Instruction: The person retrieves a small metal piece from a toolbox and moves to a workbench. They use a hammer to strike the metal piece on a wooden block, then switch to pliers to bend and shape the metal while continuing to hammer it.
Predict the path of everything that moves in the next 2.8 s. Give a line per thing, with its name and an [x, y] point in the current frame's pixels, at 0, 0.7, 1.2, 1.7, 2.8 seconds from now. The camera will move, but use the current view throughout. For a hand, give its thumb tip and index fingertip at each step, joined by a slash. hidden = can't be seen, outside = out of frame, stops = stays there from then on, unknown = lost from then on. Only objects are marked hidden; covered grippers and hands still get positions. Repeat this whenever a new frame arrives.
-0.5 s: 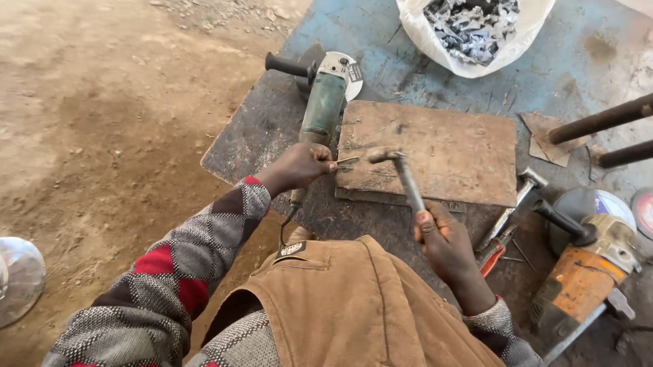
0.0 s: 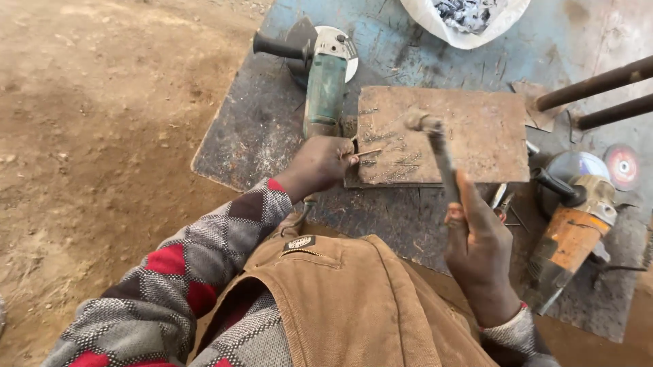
metal-handled hammer: [442, 158] [413, 171] [421, 166] [411, 173] [414, 177]
right hand: [454, 207]/[462, 175] [418, 210]/[423, 200] [432, 211]/[439, 181] [420, 209]/[425, 179] [422, 215]/[426, 183]

